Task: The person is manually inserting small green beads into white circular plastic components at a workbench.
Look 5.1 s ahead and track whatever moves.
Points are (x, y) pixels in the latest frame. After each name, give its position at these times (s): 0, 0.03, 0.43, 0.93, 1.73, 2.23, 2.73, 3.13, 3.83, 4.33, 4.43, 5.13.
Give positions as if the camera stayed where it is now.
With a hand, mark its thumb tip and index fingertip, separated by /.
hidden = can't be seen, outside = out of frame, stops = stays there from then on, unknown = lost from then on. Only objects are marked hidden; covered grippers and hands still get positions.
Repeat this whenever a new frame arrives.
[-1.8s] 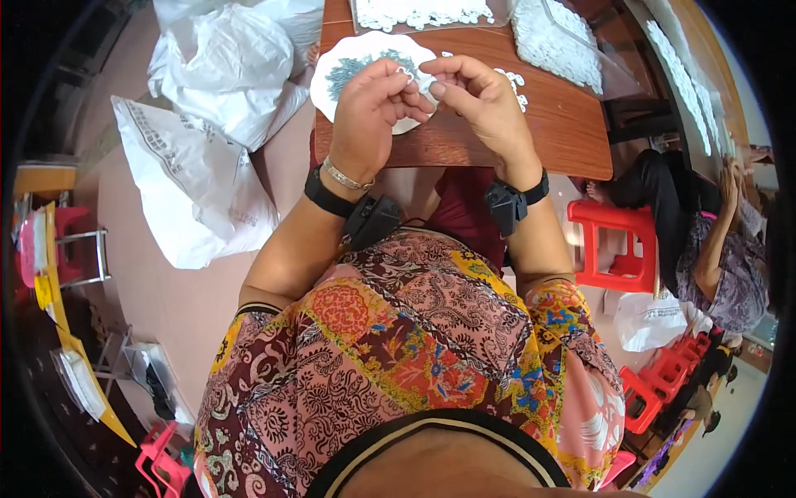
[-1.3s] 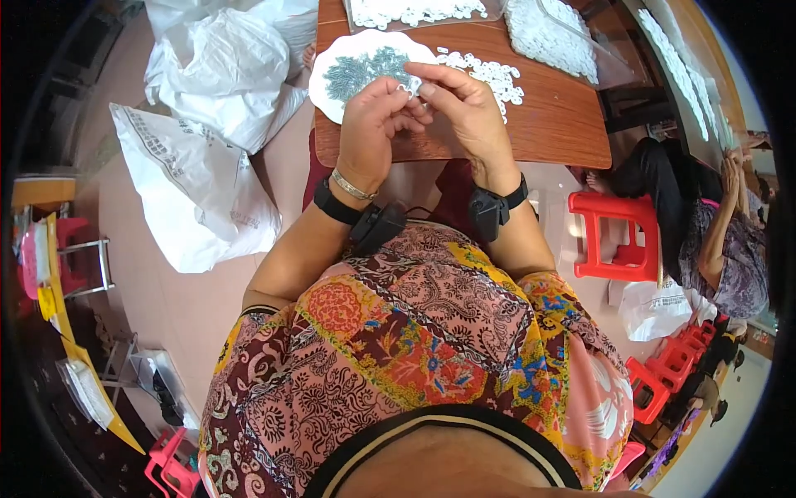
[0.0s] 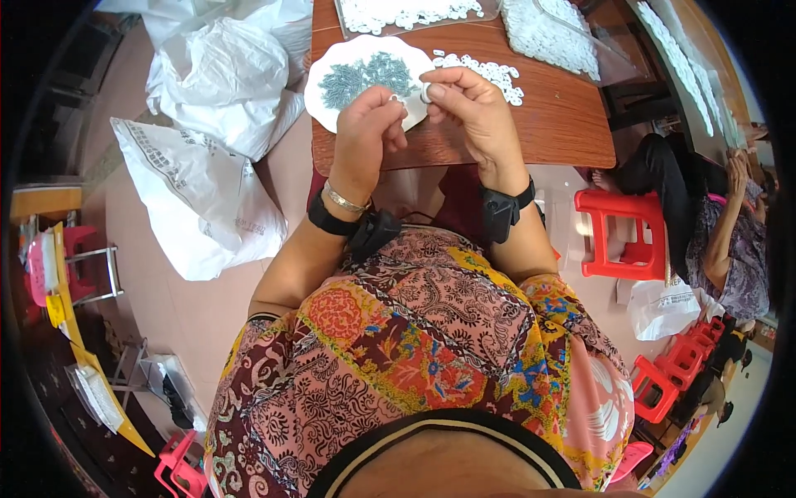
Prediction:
white oval plastic housing: (425, 92) (426, 90) (423, 92) (423, 97) (418, 105) (425, 103) (429, 98) (431, 99) (434, 99) (434, 108) (435, 107) (472, 107)
small white plastic insert: (397, 100) (398, 100) (406, 104) (408, 106) (411, 110) (419, 109) (423, 102) (424, 102) hidden hidden hidden hidden
left hand: (394, 102)/(400, 117) (397, 104)/(401, 119) (408, 109)/(411, 123) (410, 112)/(413, 126) (414, 117)/(415, 130) (421, 113)/(423, 129) (422, 112)/(422, 119) (423, 111)/(424, 118) (423, 104)/(431, 121) (423, 102)/(434, 119) (419, 102)/(432, 118) (457, 95)/(468, 117)
right hand: (432, 93)/(423, 83) (433, 91)/(423, 79) (435, 94)/(421, 81) (433, 98)/(423, 89) (431, 105)/(419, 98) (438, 104)/(426, 96) (443, 98)/(431, 89) (444, 101)/(433, 90) (434, 122)/(429, 92) (424, 122)/(423, 92) (425, 120)/(424, 93) (472, 110)/(469, 95)

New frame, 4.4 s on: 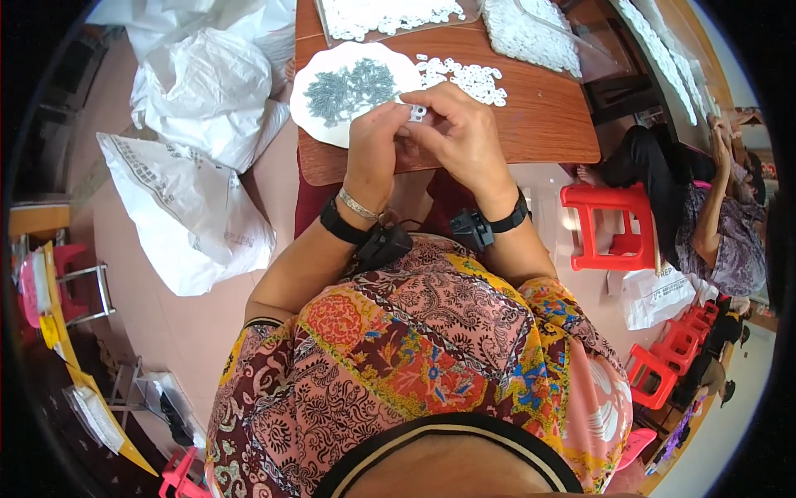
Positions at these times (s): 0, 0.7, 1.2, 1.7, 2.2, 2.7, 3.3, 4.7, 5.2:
white oval plastic housing: (418, 113) (454, 111) (498, 106) hidden hidden hidden hidden hidden hidden
left hand: (402, 108)/(415, 124) (439, 100)/(451, 122) (481, 96)/(493, 111) (415, 107)/(425, 127) (299, 113)/(317, 124) (315, 122)/(324, 134) (317, 114)/(337, 129) (307, 120)/(329, 134) (326, 120)/(344, 136)
right hand: (408, 126)/(407, 100) (455, 114)/(452, 100) (498, 114)/(495, 93) (528, 36)/(528, 18) (284, 292)/(213, 323) (321, 228)/(258, 185) (434, 78)/(434, 67) (439, 66)/(438, 63) (424, 62)/(425, 59)

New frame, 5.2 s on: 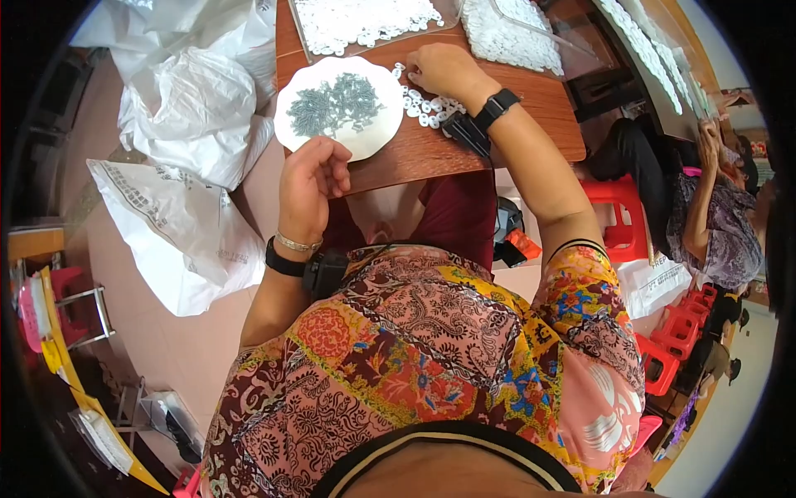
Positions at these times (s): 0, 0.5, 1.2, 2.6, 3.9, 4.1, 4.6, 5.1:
small white plastic insert: hidden hidden hidden (353, 151) (373, 105) (400, 95) (416, 94) (415, 101)
tiny gray-green spring: hidden hidden hidden hidden (435, 69) (427, 81) (423, 89) (420, 96)
left hand: (324, 144)/(343, 157) (316, 147)/(335, 160) (352, 144)/(371, 156) (353, 153)/(358, 167) (372, 110)/(379, 125) (399, 100)/(406, 114) (416, 100)/(417, 114) (416, 106)/(414, 120)
right hand: (413, 74)/(414, 70) (408, 82)/(405, 77) (378, 158)/(386, 158) (415, 104)/(413, 99) (439, 69)/(430, 65) (440, 79)/(428, 79) (431, 88)/(425, 97) (426, 94)/(426, 105)

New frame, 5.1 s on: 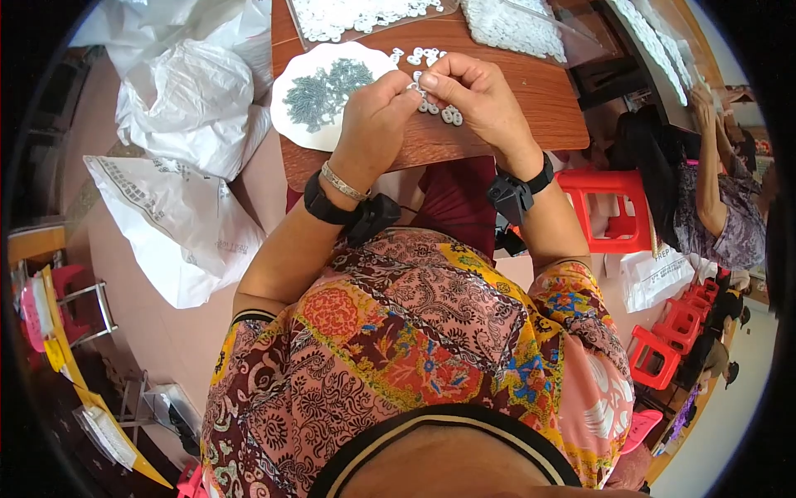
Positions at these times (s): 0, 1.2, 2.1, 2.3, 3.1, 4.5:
small white plastic insert: (414, 86) (410, 95) (409, 96) (411, 109) (374, 111) (403, 62)
left hand: (415, 92)/(413, 105) (413, 104)/(410, 112) (408, 104)/(404, 115) (409, 115)/(405, 124) (372, 116)/(374, 135) (395, 66)/(409, 84)
right hand: (425, 79)/(426, 91) (418, 89)/(425, 103) (422, 92)/(422, 98) (421, 105)/(426, 107) (431, 51)/(426, 46) (427, 69)/(413, 54)

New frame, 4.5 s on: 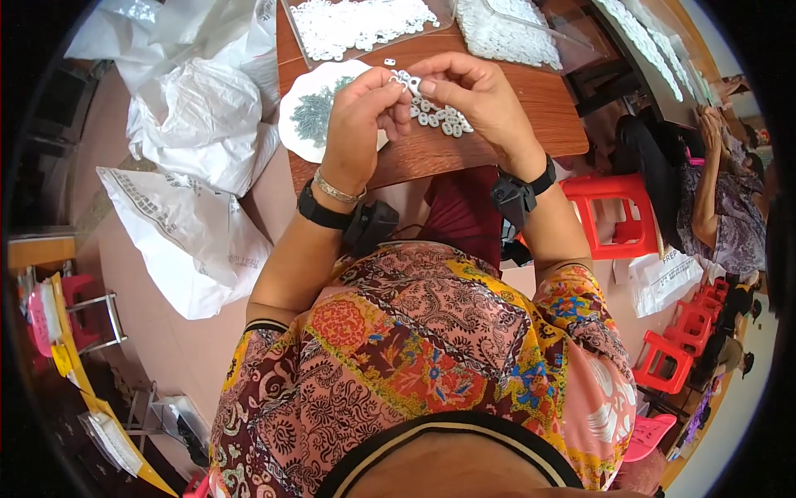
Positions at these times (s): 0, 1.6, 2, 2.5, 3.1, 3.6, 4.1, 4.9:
small white plastic insert: (400, 80) (394, 102) (395, 104) (395, 104) hidden hidden hidden hidden
white oval plastic housing: (414, 85) (404, 90) (402, 93) (399, 101) (407, 107) (405, 109) (403, 111) (397, 91)
left hand: (393, 83)/(408, 100) (395, 108)/(396, 128) (396, 111)/(395, 129) (395, 110)/(395, 130) (400, 114)/(407, 131) (398, 110)/(410, 127) (387, 105)/(404, 120) (364, 115)/(384, 122)
right hand: (423, 85)/(410, 71) (414, 85)/(402, 79) (412, 88)/(402, 83) (409, 98)/(400, 95) (410, 124)/(402, 102) (411, 128)/(405, 104) (407, 121)/(401, 100) (408, 90)/(405, 73)

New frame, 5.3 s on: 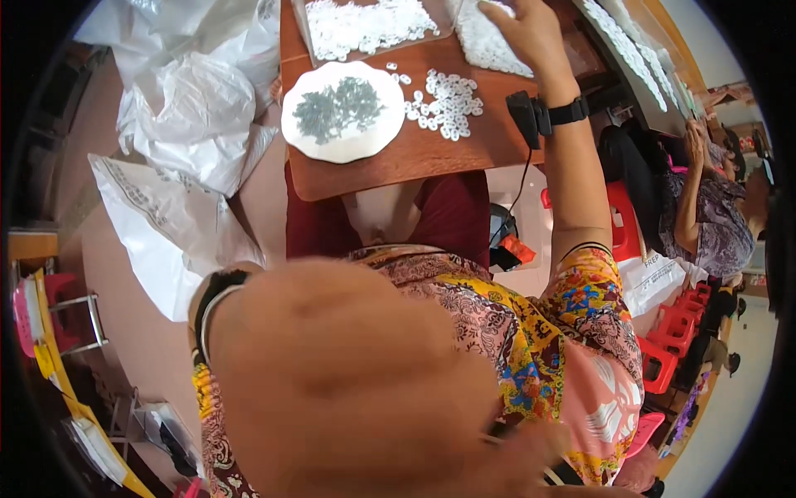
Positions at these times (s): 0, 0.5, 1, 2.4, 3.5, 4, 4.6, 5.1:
small white plastic insert: hidden hidden hidden (315, 144) (347, 120) (375, 106) (381, 109) (380, 117)
tiny gray-green spring: hidden hidden hidden hidden (359, 91) (382, 92) (383, 101) (378, 110)
left hand: (461, 431)/(474, 400) (459, 335)/(486, 317) (294, 168)/(325, 129) (319, 149)/(325, 168) (343, 123)/(348, 137) (373, 110)/(372, 125) (376, 116)/(374, 127) (377, 120)/(373, 130)
right hand: (477, 0)/outside (394, 61)/(396, 58) (384, 57)/(391, 56) (358, 109)/(357, 103) (362, 90)/(363, 102) (388, 88)/(385, 101) (388, 96)/(387, 109) (383, 106)/(386, 118)

